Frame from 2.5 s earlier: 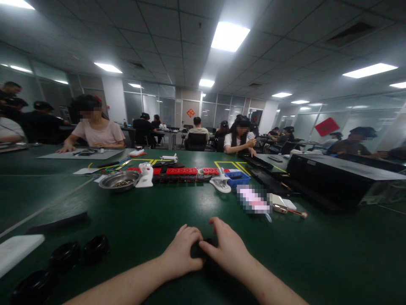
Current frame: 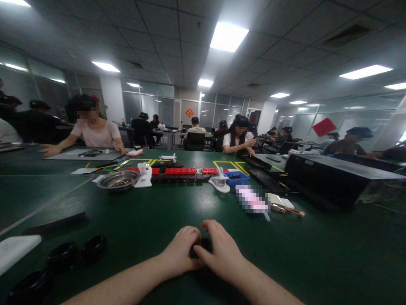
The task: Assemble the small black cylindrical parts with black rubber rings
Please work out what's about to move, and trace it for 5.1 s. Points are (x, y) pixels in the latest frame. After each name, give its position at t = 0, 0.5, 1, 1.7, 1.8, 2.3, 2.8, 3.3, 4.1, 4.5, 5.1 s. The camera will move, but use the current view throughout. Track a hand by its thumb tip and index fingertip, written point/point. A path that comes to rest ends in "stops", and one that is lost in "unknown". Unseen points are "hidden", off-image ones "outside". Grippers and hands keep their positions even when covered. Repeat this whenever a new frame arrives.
right hand: (201, 248)/(201, 229) (202, 249)/(200, 230) (202, 248)/(201, 230) (201, 249)/(201, 230) (205, 253)/(197, 236) (207, 255)/(197, 239) (206, 253)/(197, 238) (206, 252)/(197, 237) (202, 249)/(200, 231) (201, 249)/(202, 230) (208, 254)/(197, 236)

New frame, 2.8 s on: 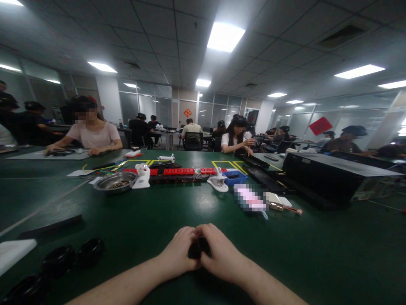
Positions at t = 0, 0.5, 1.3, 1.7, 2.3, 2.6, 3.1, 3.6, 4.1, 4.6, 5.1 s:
right hand: (205, 253)/(195, 238) (204, 252)/(195, 238) (201, 249)/(199, 231) (200, 249)/(200, 230) (207, 254)/(196, 237) (200, 250)/(201, 230) (200, 251)/(200, 232) (203, 252)/(197, 236) stops

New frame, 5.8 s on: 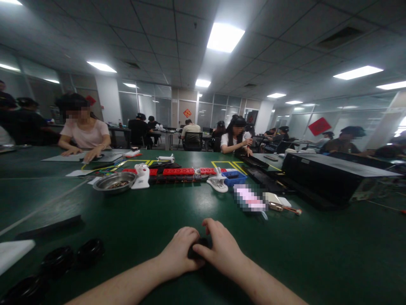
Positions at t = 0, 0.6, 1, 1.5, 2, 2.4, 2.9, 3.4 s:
right hand: (198, 248)/(201, 228) (201, 252)/(198, 237) (198, 247)/(201, 232) (196, 251)/(201, 228) (196, 252)/(200, 230) (203, 255)/(196, 237) stops

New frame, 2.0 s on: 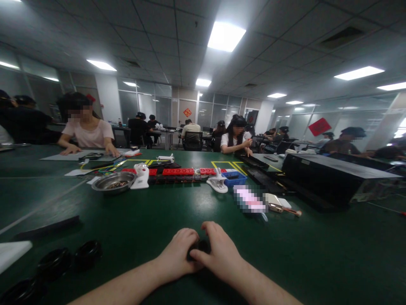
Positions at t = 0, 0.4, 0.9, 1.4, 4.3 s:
right hand: (195, 254)/(200, 232) (203, 257)/(195, 239) stops

